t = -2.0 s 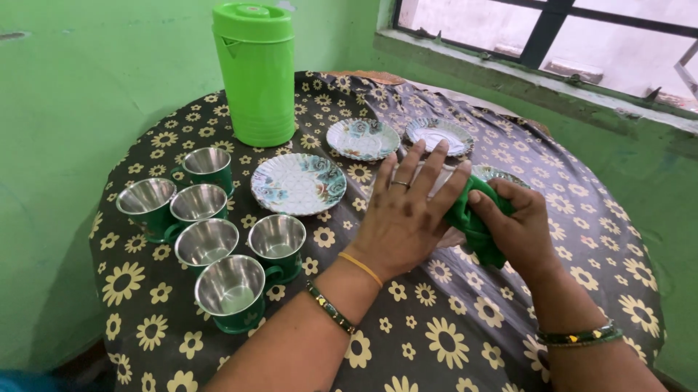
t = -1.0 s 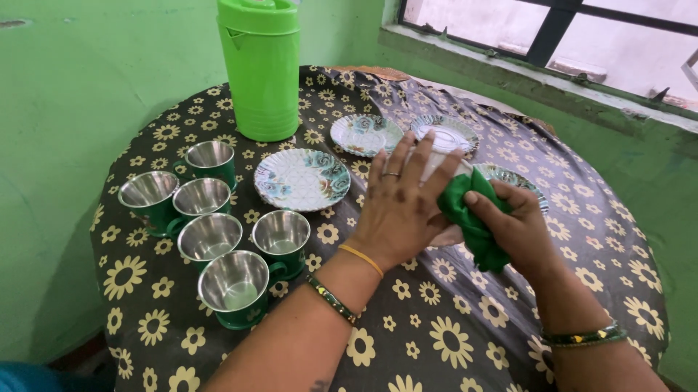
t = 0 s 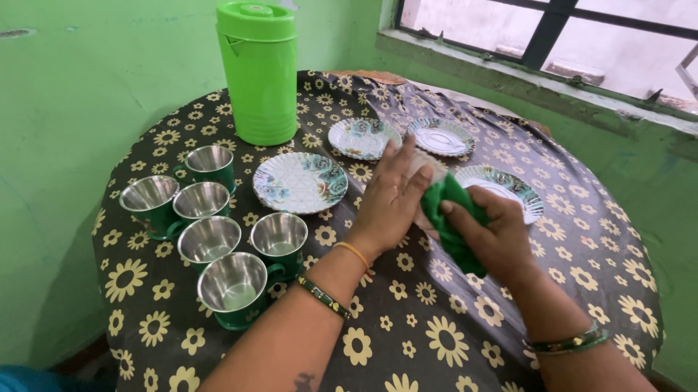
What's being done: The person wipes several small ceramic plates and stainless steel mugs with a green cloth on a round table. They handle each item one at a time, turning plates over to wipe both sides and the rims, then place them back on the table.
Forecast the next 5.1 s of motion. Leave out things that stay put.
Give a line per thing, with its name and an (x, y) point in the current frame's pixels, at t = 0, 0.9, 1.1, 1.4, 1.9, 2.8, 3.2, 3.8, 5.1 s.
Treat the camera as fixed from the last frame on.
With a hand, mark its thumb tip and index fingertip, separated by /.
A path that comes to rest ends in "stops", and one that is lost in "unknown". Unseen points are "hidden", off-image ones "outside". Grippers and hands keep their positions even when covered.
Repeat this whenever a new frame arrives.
small floral plate with fluted rim: (425, 196) (420, 228) (411, 211) (417, 205) (438, 218) (427, 216) (431, 206) (431, 205) (436, 211)
green cloth: (454, 221) (419, 218) (407, 223) (400, 243) (457, 202) (439, 202) (422, 224) (412, 237) (442, 214)
left hand: (433, 171)/(410, 133) (386, 192)/(389, 190) (383, 173)/(380, 175) (400, 161)/(400, 173) (450, 179)/(444, 183) (427, 165)/(427, 172) (421, 168)/(419, 176) (414, 165)/(413, 171) (425, 167)/(421, 174)
right hand: (447, 207)/(453, 220) (433, 215)/(434, 192) (416, 240)/(415, 201) (405, 248)/(400, 236) (454, 202)/(460, 190) (424, 221)/(438, 187) (413, 236)/(411, 209) (409, 242)/(405, 232) (453, 219)/(461, 204)

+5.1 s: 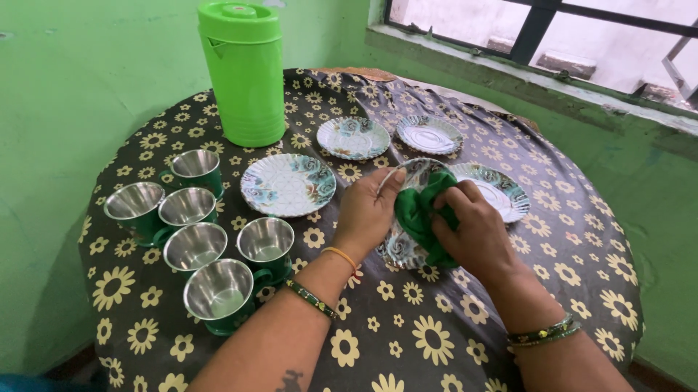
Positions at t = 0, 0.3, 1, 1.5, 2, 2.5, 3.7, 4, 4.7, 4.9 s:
green cloth: (424, 216) (422, 217) (400, 225) (404, 203) (431, 183) (420, 193) (410, 216) (395, 229) (437, 184) (437, 188)
left hand: (404, 172)/(402, 177) (401, 170)/(399, 179) (386, 160)/(389, 174) (398, 160)/(395, 192) (406, 165)/(407, 179) (397, 166)/(398, 184) (388, 160)/(389, 169) (385, 156)/(389, 174) (416, 172)/(414, 185) (407, 172)/(406, 183)
right hand: (435, 221)/(441, 206) (430, 222)/(437, 209) (403, 244)/(407, 231) (394, 232)/(394, 217) (433, 199)/(441, 176) (413, 215)/(422, 193) (404, 237)/(410, 222) (390, 248)/(390, 231) (437, 198)/(444, 177) (437, 200)/(445, 179)

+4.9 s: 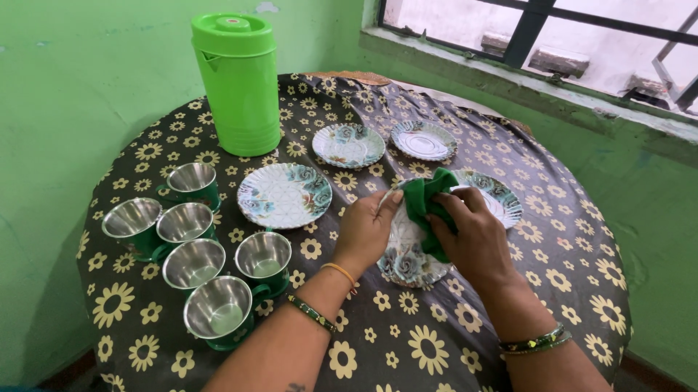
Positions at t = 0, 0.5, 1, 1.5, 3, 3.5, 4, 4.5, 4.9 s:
small floral plate with fluted rim: (416, 233) (404, 225) (406, 220) (404, 225) (425, 239) (408, 227) (406, 224) (408, 219) (409, 218)
green cloth: (430, 206) (407, 238) (392, 264) (421, 228) (433, 188) (433, 202) (428, 220) (395, 236) (389, 250)
left hand: (400, 192)/(399, 200) (383, 185)/(379, 202) (374, 183)/(376, 191) (381, 184)/(382, 185) (417, 201)/(411, 205) (385, 191)/(381, 192) (384, 191)/(380, 189) (377, 187)/(374, 187) (377, 185)/(378, 189)
right hand: (430, 217)/(438, 196) (405, 246)/(410, 233) (405, 274)/(390, 263) (430, 237)/(427, 219) (433, 211)/(436, 187) (438, 229)/(440, 201) (430, 241)/(434, 222) (403, 264)/(395, 242) (408, 278)/(387, 257)

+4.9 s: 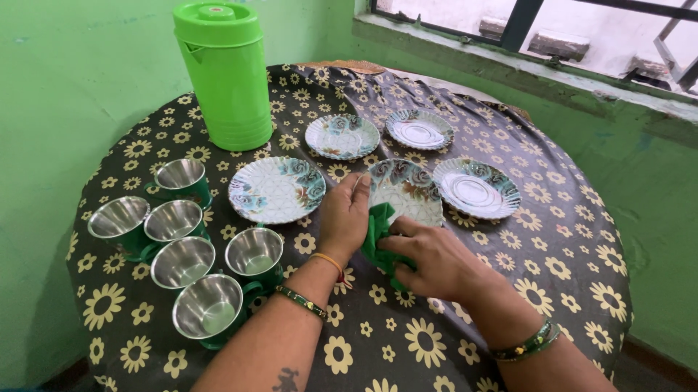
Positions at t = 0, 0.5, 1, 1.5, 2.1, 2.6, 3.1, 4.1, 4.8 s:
green cloth: (383, 240) (398, 237) (411, 201) (381, 222) (411, 188) (417, 187) (420, 191) (375, 215) (432, 195)
left hand: (369, 174)/(370, 178) (375, 174)/(373, 180) (377, 175)/(379, 180) (373, 172)/(377, 178) (403, 184)/(395, 181) (386, 178)/(386, 185) (382, 176)/(380, 187) (351, 170)/(364, 191) (358, 168)/(371, 166)
right hand: (403, 268)/(381, 247) (425, 249)/(407, 232) (420, 222)/(425, 203) (378, 257)/(370, 228) (408, 215)/(408, 188) (416, 210)/(424, 183) (419, 215)/(425, 185) (372, 261)/(374, 214) (407, 231)/(415, 205)

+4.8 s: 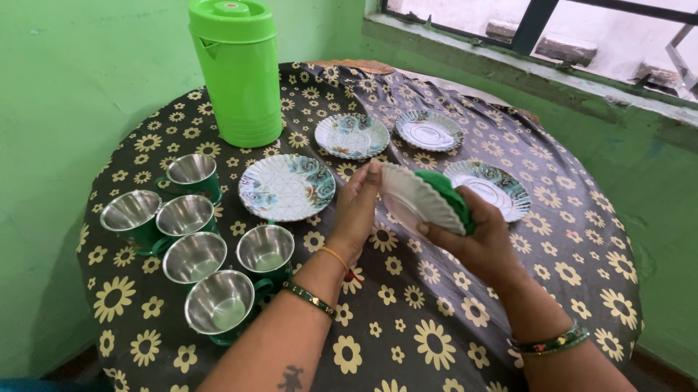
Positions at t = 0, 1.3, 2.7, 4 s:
green cloth: (446, 195) (446, 175) (425, 190) (400, 214)
left hand: (373, 165)/(384, 164) (380, 172)/(389, 173) (393, 173)/(402, 173) (386, 171)/(395, 169)
right hand: (420, 230)/(428, 205) (442, 202)/(446, 185) (432, 212)/(430, 186) (410, 235)/(404, 209)

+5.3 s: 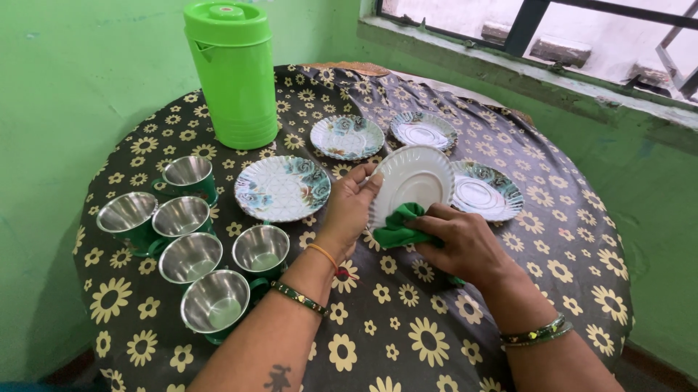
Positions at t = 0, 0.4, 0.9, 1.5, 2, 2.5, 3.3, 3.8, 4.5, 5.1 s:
small floral plate with fluted rim: (411, 194) (412, 192) (421, 201) (425, 201) (427, 200) (426, 202) (432, 207) (434, 206) (432, 213) (439, 206)
green cloth: (405, 226) (402, 225) (409, 201) (417, 178) (404, 184) (465, 166) (415, 184) (478, 165) (420, 196) (491, 198)
left hand: (380, 173)/(390, 172) (381, 173)/(391, 174) (396, 189)/(407, 177) (410, 217)/(414, 196) (406, 220)/(406, 206) (408, 223)/(419, 198) (413, 230)/(419, 213) (414, 233)/(431, 209) (417, 235)/(420, 215) (404, 223)/(412, 219)
right hand: (418, 247)/(405, 221) (413, 246)/(405, 220) (411, 223)/(421, 186) (418, 213)/(432, 166) (422, 208)/(407, 182) (467, 186)/(466, 159) (430, 198)/(422, 174) (483, 183)/(479, 158) (416, 202)/(417, 182) (487, 199)/(488, 177)

